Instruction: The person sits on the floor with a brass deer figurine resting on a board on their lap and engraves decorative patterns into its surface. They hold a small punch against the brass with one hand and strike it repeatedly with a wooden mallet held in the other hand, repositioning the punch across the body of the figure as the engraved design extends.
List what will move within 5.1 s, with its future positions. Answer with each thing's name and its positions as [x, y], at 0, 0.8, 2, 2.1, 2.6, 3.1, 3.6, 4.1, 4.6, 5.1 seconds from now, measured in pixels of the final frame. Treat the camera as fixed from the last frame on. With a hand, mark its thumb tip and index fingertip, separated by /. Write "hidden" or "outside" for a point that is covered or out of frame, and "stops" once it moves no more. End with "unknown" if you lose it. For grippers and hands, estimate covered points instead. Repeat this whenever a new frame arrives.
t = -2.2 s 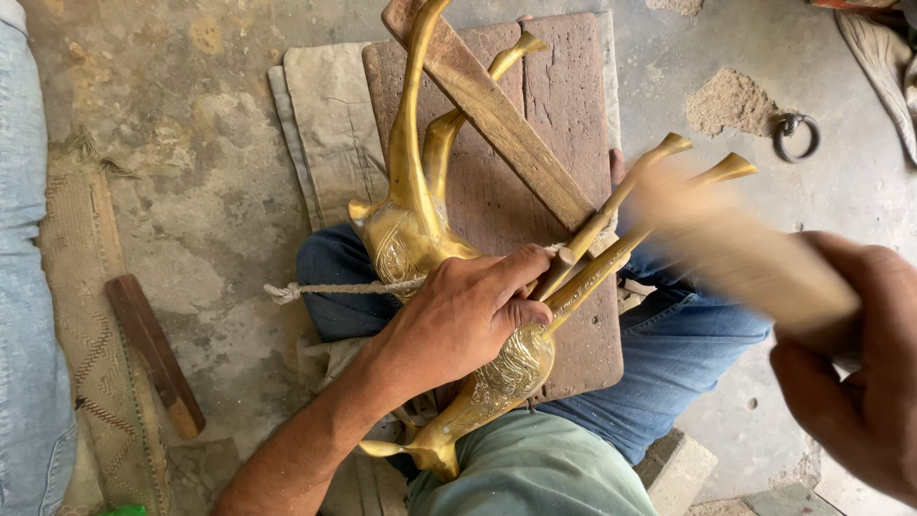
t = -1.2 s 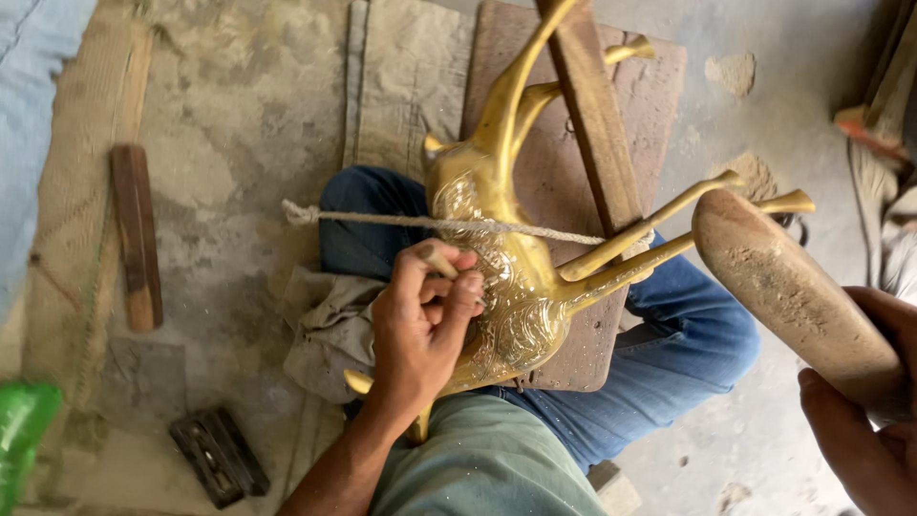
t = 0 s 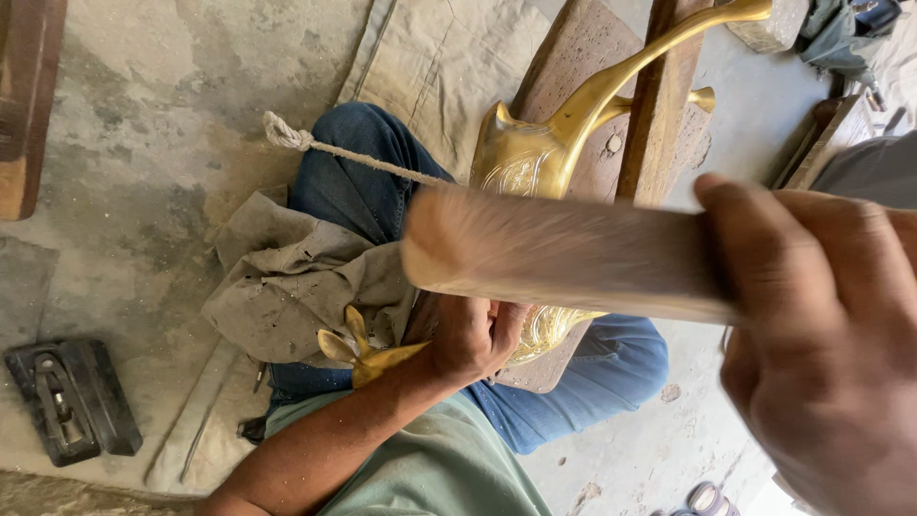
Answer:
wooden mallet stick: [630, 261] [622, 269] [614, 236] [615, 245] [603, 258] [626, 255] [588, 289] [629, 273] [590, 332] [620, 281]
left hand: [529, 293]/[513, 265] [515, 294]/[511, 275] [538, 287]/[529, 265] [530, 293]/[520, 274] [542, 281]/[539, 254] [544, 292]/[538, 259] [539, 287]/[527, 253] [536, 293]/[521, 249] [535, 294]/[520, 253] [536, 298]/[526, 265]
right hand: [758, 290]/[706, 200] [746, 266]/[676, 180] [712, 222]/[675, 157] [731, 223]/[662, 161] [717, 239]/[667, 156] [732, 279]/[688, 185] [678, 255]/[655, 187] [692, 292]/[672, 214] [720, 331]/[694, 239] [696, 315]/[672, 223]

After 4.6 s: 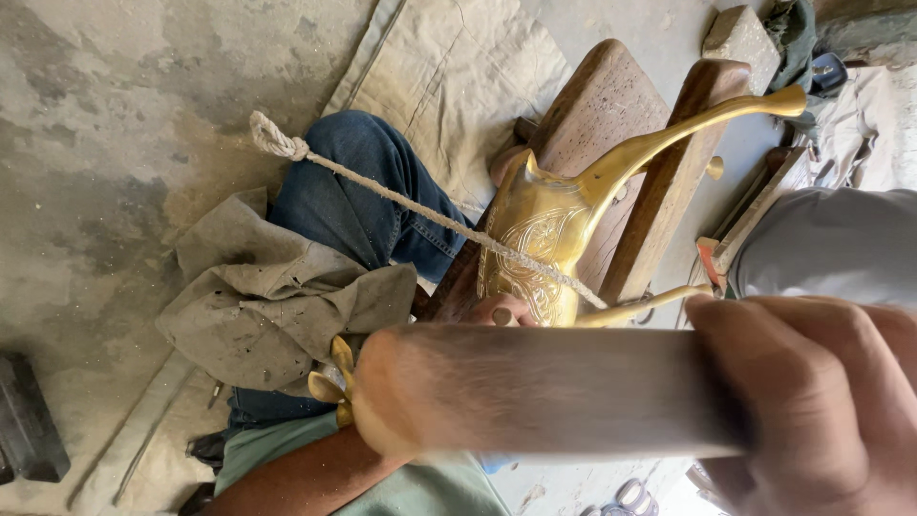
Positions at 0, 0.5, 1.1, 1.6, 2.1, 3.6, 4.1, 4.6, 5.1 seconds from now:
wooden mallet stick: [595, 390] [632, 348] [623, 358] [634, 346] [617, 356] [682, 379] [639, 343] [633, 344] [631, 345]
left hand: [532, 335]/[521, 293] [532, 338]/[525, 305] [528, 334]/[526, 307] [526, 340]/[523, 308] [517, 335]/[514, 307] [531, 324]/[539, 304] [524, 329]/[528, 303] [519, 336]/[515, 309] [508, 336]/[508, 310]
right hand: [718, 401]/[709, 318] [700, 387]/[694, 304] [691, 373]/[701, 310] [704, 403]/[695, 311] [722, 376]/[718, 340] [692, 358]/[717, 301] [705, 348]/[703, 296] [705, 353]/[694, 299] [685, 335]/[692, 299]

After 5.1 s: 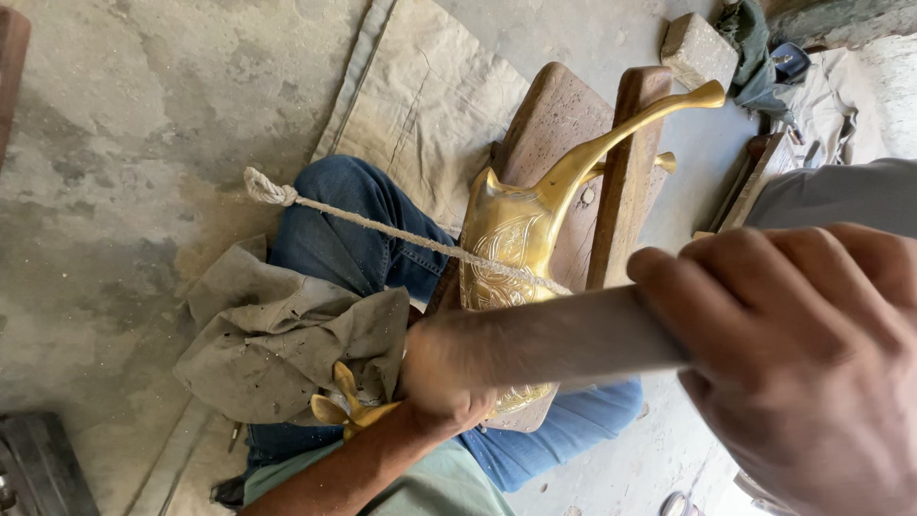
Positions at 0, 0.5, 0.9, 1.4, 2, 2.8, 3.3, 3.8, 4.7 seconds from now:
wooden mallet stick: [602, 333] [589, 374] [593, 340] [563, 364] [578, 336] [568, 329] [573, 329] [564, 331] [544, 355]
left hand: [501, 345]/[495, 319] [500, 346]/[501, 325] [500, 346]/[497, 324] [498, 347]/[490, 321] [491, 352]/[478, 317] [488, 349]/[483, 326] [488, 351]/[482, 326] [494, 352]/[497, 325] [479, 354]/[465, 336]
right hand: [651, 317]/[647, 280] [635, 335]/[650, 285] [648, 317]/[641, 292] [634, 340]/[635, 309] [648, 334]/[651, 311] [655, 328]/[601, 253] [626, 322]/[587, 248] [636, 341]/[609, 277] [643, 356]/[615, 291]

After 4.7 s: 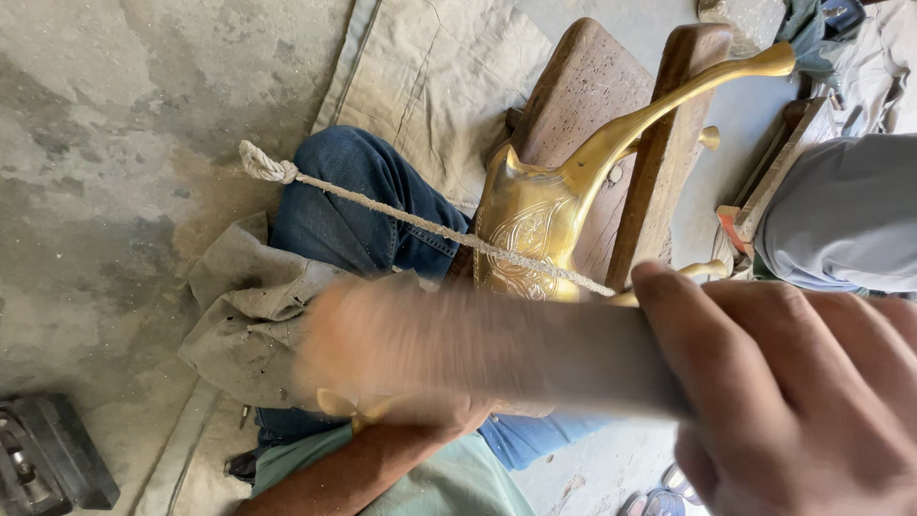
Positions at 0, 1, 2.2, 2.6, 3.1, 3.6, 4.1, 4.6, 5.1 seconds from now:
wooden mallet stick: [566, 355] [585, 345] [627, 359] [618, 354] [587, 372] [589, 324] [587, 327] [589, 319] [596, 326]
left hand: [493, 343]/[478, 324] [497, 350]/[490, 325] [477, 384]/[504, 318] [518, 383]/[518, 327] [488, 367]/[494, 324] [486, 353]/[489, 326] [480, 350]/[482, 328] [467, 349]/[481, 328] [466, 341]/[472, 321]
right hand: [675, 360]/[649, 290] [693, 395]/[660, 305] [700, 375]/[667, 314] [699, 378]/[665, 301] [669, 329]/[641, 281] [677, 323]/[642, 276] [660, 322]/[624, 271] [644, 296]/[629, 254] [670, 333]/[656, 293]

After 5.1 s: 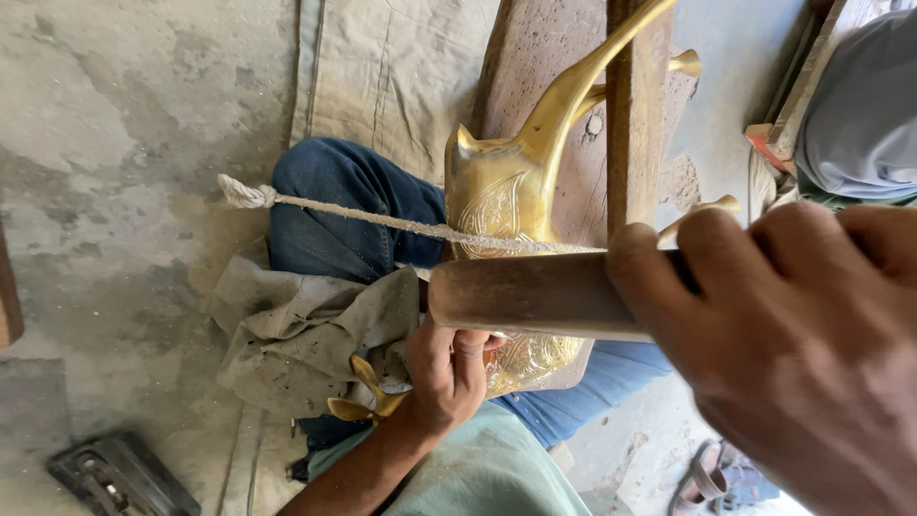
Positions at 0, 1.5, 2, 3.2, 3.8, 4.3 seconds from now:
wooden mallet stick: [587, 295] [684, 313] [655, 312] [735, 369] [683, 309] [750, 278]
small metal punch: hidden hidden hidden [612, 283] [601, 263] [588, 258]
left hand: [471, 328]/[475, 306] [529, 311]/[538, 288] [513, 313]/[523, 286] [574, 314]/[613, 279] [575, 304]/[588, 262] [569, 300]/[574, 258]
right hand: [669, 289]/[643, 250] [732, 325]/[746, 278] [705, 336]/[709, 276] [674, 382]/[722, 362] [686, 338]/[715, 293] [698, 337]/[737, 299]

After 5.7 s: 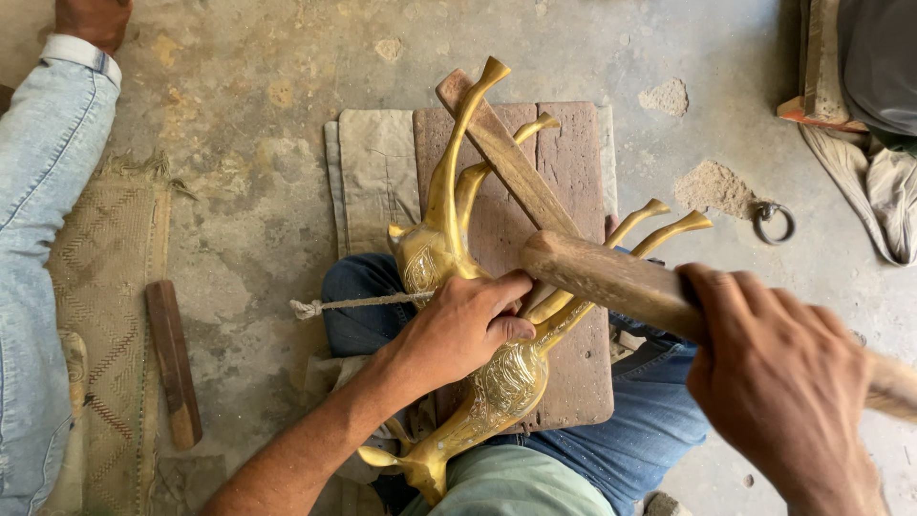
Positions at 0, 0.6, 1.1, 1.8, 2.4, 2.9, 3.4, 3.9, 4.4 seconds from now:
wooden mallet stick: [673, 304] [679, 299] [642, 263] [597, 246] [594, 269] [597, 270] [697, 295] [773, 260] [672, 255]
small metal punch: [532, 298] [509, 288] [482, 302] [480, 305] hidden hidden [477, 300] [528, 298] [515, 299]
left hand: [537, 332]/[522, 303] [526, 318]/[510, 305] [510, 324]/[486, 309] [507, 324]/[488, 315] [504, 324]/[486, 319] [504, 325]/[487, 315] [505, 330]/[486, 302] [531, 329]/[532, 284] [524, 324]/[515, 289]
right hand: [707, 323]/[709, 268] [716, 335]/[718, 265] [704, 296]/[679, 221] [658, 273]/[638, 225] [652, 278]/[639, 218] [637, 267]/[625, 210] [744, 340]/[733, 262] [733, 323]/[769, 246] [707, 281]/[718, 203]

